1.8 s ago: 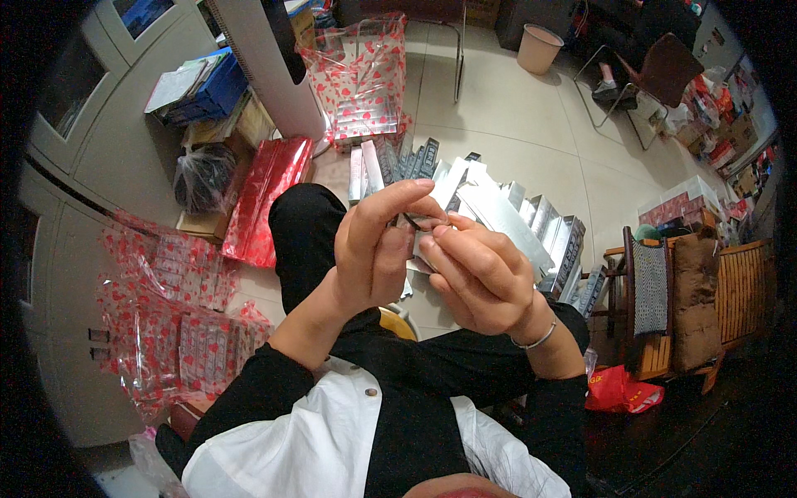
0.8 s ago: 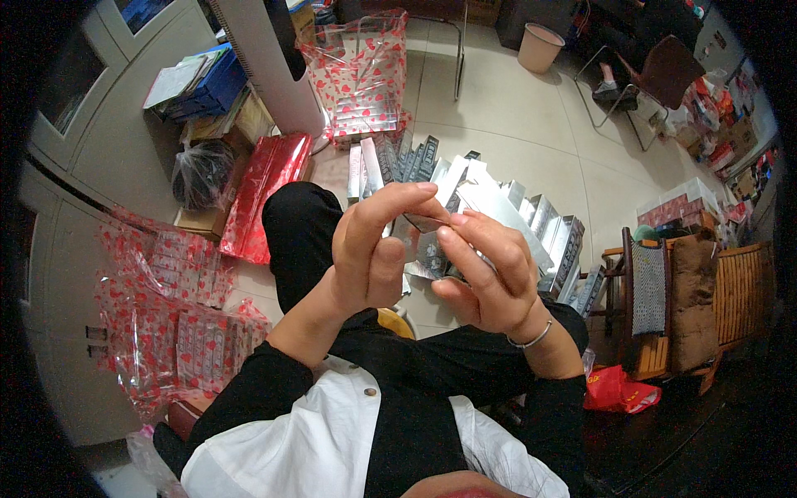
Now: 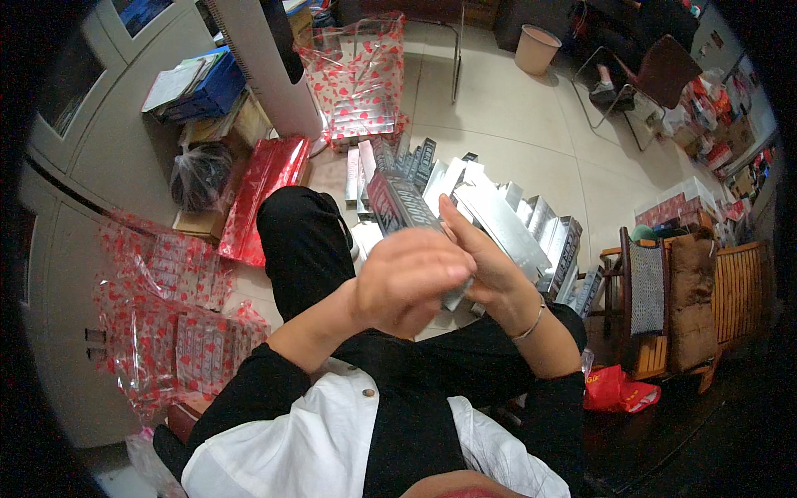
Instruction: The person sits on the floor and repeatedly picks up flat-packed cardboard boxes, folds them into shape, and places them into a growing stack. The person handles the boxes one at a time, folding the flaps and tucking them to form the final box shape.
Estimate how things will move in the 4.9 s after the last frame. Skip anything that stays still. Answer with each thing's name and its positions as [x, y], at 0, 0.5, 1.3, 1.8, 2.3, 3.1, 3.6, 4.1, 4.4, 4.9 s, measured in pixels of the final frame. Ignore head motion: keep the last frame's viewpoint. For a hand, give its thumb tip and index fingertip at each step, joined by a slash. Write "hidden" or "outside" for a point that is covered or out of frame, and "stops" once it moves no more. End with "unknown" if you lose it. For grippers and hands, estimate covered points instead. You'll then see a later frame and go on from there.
silver printed cardboard box: [408, 218] [451, 168] [387, 221] [401, 236] [427, 237] [425, 236] [437, 201] [394, 172] [399, 177] [399, 177]
silver printed cardboard box: [502, 223] [502, 223] [502, 223] [502, 223] [502, 223] [502, 223] [502, 223] [485, 210] stops
left hand: [443, 289]/[465, 274] [404, 194]/[377, 119] [374, 199]/[383, 171] [398, 226]/[421, 212] [388, 233]/[416, 206] [398, 249]/[426, 213] [434, 252]/[408, 165] [399, 192]/[384, 178] [410, 216]/[410, 212] [444, 212]/[446, 206]
right hand: [448, 191]/[410, 218] [424, 237]/[429, 193] [402, 260]/[415, 203] [420, 282]/[415, 249] [419, 280]/[414, 262] [424, 289]/[420, 268] [445, 219]/[468, 171] [488, 236]/[510, 212] [488, 237]/[507, 214] [485, 224]/[508, 202]

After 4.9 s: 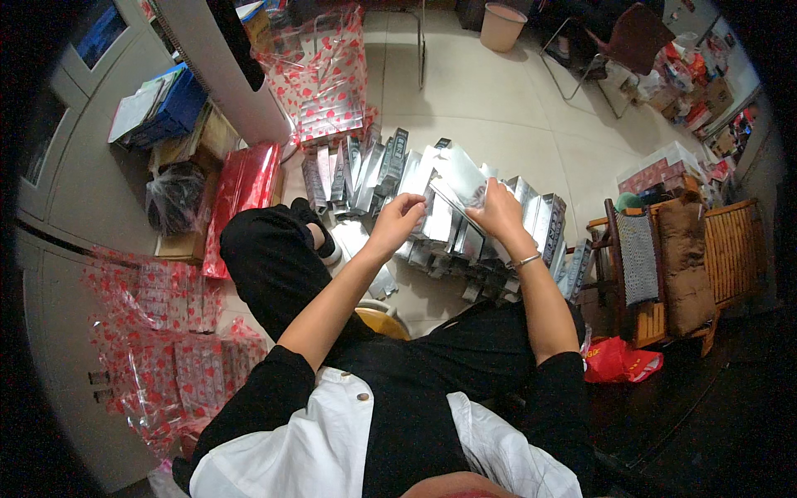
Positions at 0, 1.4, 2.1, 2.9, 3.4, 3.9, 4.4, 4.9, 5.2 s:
silver printed cardboard box: [458, 199] [426, 263] [496, 193] [498, 203] [445, 203] [429, 225] [413, 249] [388, 257] [386, 259]
left hand: [423, 205]/[423, 198] [415, 259]/[443, 221] [447, 276]/[427, 261] [449, 252]/[460, 243] [392, 276]/[427, 163] [393, 194]/[411, 166] [391, 218]/[408, 212] [362, 224]/[380, 203] [370, 230]/[382, 211]
right hand: [466, 211]/[487, 186] [462, 218]/[463, 197] [555, 118]/[535, 161] [520, 241]/[440, 148] [421, 265]/[414, 194] [399, 271]/[411, 179] [417, 267]/[415, 237] [400, 280]/[399, 256] [399, 286]/[399, 263]

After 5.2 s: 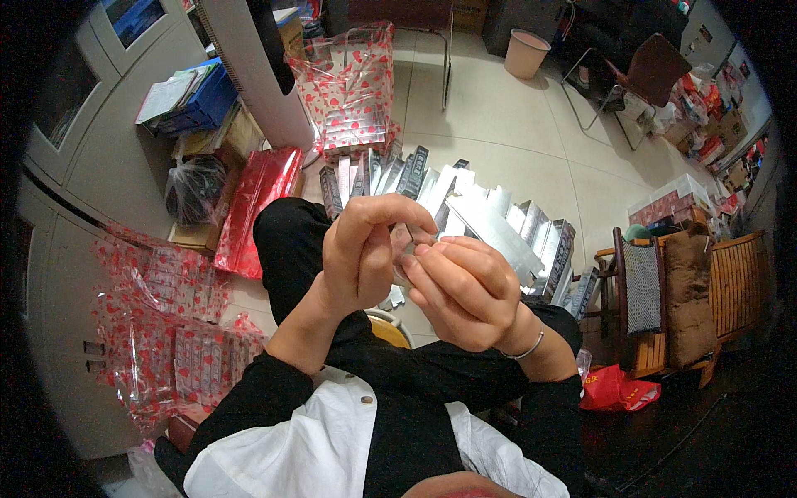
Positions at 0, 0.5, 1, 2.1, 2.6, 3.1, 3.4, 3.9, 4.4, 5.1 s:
silver printed cardboard box: [403, 249] [397, 251] [438, 209] [390, 246] [382, 251] [389, 264] [394, 270] [384, 256] [423, 207] [358, 184]
silver printed cardboard box: [496, 233] [496, 233] [496, 233] [496, 233] [496, 233] [496, 233] [496, 233] [496, 233] [480, 223] [475, 219]
left hand: [389, 228]/[402, 212] [387, 244]/[397, 222] [408, 265]/[401, 217] [385, 200]/[401, 188] [379, 222]/[398, 213] [375, 236]/[394, 220] [380, 238]/[397, 222] [384, 258]/[383, 176] [410, 265]/[402, 219] [389, 215]/[378, 204]
right hand: [410, 285]/[412, 262] [428, 276]/[438, 221] [424, 232]/[426, 191] [404, 266]/[438, 203] [404, 276]/[399, 252] [407, 283]/[404, 265] [408, 286]/[405, 267] [404, 271]/[414, 221] [442, 203]/[465, 155] [483, 249]/[500, 223]

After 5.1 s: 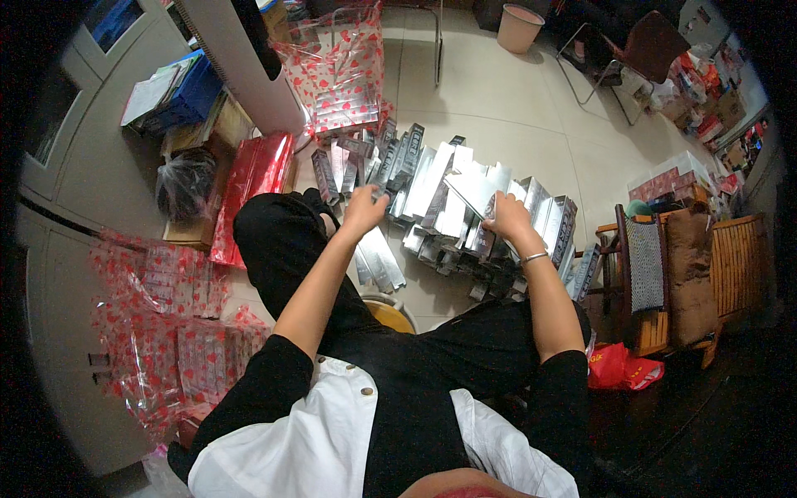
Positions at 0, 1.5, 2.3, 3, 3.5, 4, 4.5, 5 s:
silver printed cardboard box: [474, 197] [496, 194] [433, 215] [411, 258] [442, 214] [512, 189] [502, 215] [487, 180]
left hand: [386, 196]/[374, 186] [476, 210]/[472, 199] [402, 196]/[457, 175] [399, 258]/[450, 212] [433, 200]/[439, 186] [460, 266]/[456, 258] [450, 289]/[448, 290] [462, 277]/[465, 231]
right hand: [484, 227]/[500, 201] [488, 190]/[515, 172] [482, 150]/[496, 117] [466, 211]/[473, 190] [455, 200]/[457, 166] [573, 120]/[534, 126] [568, 122]/[523, 101] [528, 176]/[508, 113]

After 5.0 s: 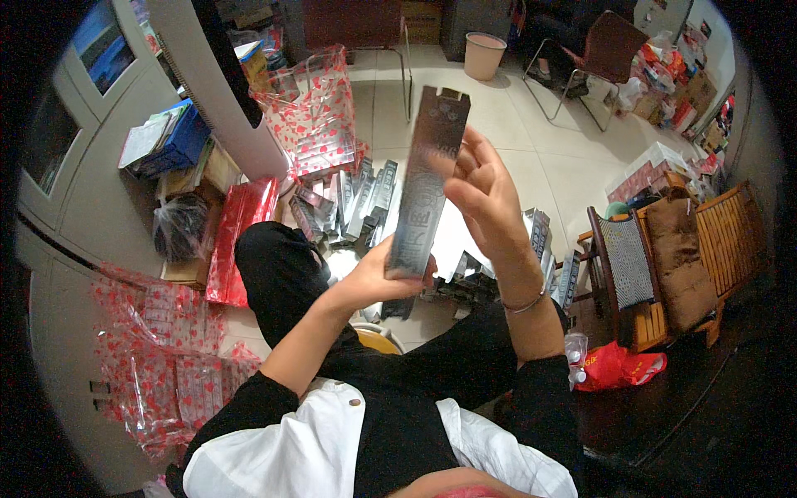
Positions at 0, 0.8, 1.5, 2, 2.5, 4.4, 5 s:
silver printed cardboard box: [423, 193] [384, 216] [382, 240] [360, 236] [357, 253] [356, 265] [381, 209]
left hand: [423, 287]/[425, 247] [362, 263]/[378, 213] [366, 220]/[379, 217] [333, 222]/[356, 205] [339, 238]/[356, 219] [314, 265]/[337, 237] [416, 352]/[414, 321]
right hand: [447, 180]/[439, 133] [374, 264]/[383, 185] [386, 252]/[385, 212] [380, 262]/[367, 243] [377, 276]/[370, 262] [363, 294]/[362, 262] [394, 204]/[363, 221]

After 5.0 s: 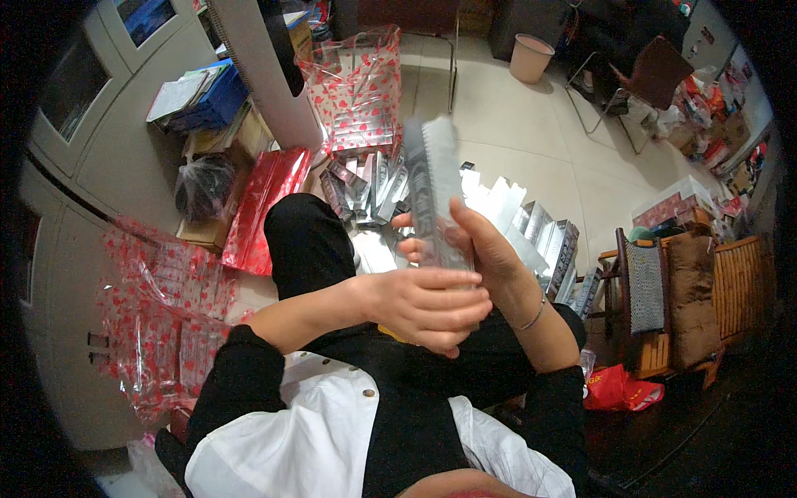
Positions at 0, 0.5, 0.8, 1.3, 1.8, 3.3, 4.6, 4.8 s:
silver printed cardboard box: [436, 199] [416, 205] [418, 216] [412, 236] [405, 241] [425, 226] [398, 179] [398, 179]
silver printed cardboard box: hidden hidden hidden [497, 210] [497, 210] [497, 210] [466, 182] [438, 175]
left hand: [447, 348]/[453, 318] [362, 233]/[402, 175] [385, 208]/[396, 189] [413, 224]/[427, 221] [378, 221]/[394, 214] [426, 261]/[408, 179] [467, 198]/[447, 180] [455, 189]/[441, 172]
right hand: [453, 198]/[412, 209] [407, 255]/[417, 198] [404, 256]/[417, 199] [417, 273]/[420, 238] [411, 270]/[411, 247] [420, 250]/[462, 184] [475, 206]/[482, 194] [450, 212]/[452, 195]

